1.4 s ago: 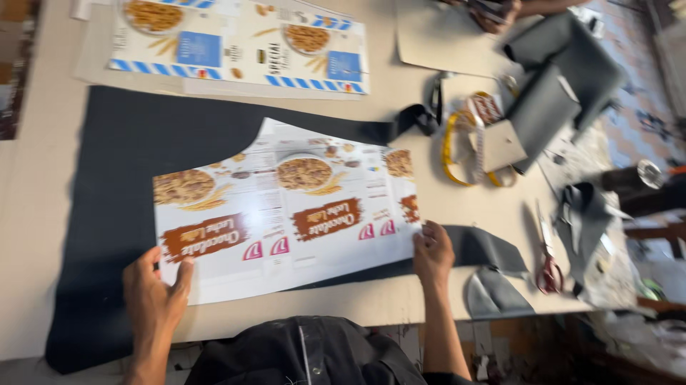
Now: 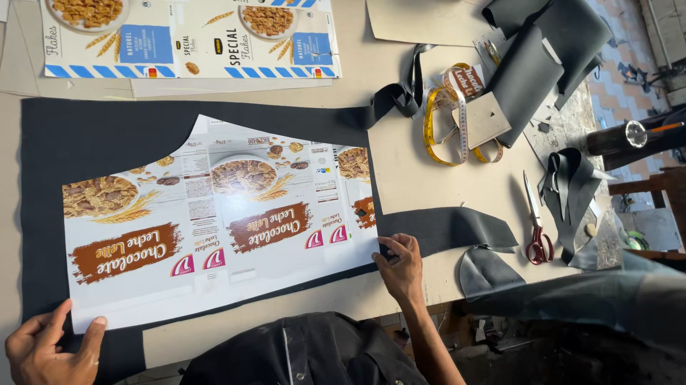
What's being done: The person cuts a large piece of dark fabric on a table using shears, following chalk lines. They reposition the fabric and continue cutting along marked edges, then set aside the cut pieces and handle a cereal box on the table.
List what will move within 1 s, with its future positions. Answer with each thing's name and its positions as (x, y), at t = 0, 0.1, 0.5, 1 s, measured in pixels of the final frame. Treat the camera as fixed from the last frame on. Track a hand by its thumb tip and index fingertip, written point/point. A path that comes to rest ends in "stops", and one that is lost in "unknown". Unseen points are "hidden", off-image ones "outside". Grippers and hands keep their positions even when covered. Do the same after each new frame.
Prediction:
left hand: (108, 315)/(70, 301) (108, 314)/(70, 301) (106, 307)/(76, 293) (80, 326)/(51, 322)
right hand: (374, 256)/(378, 239) (374, 257)/(378, 238) (373, 256)/(380, 236) (456, 130)/(465, 111)

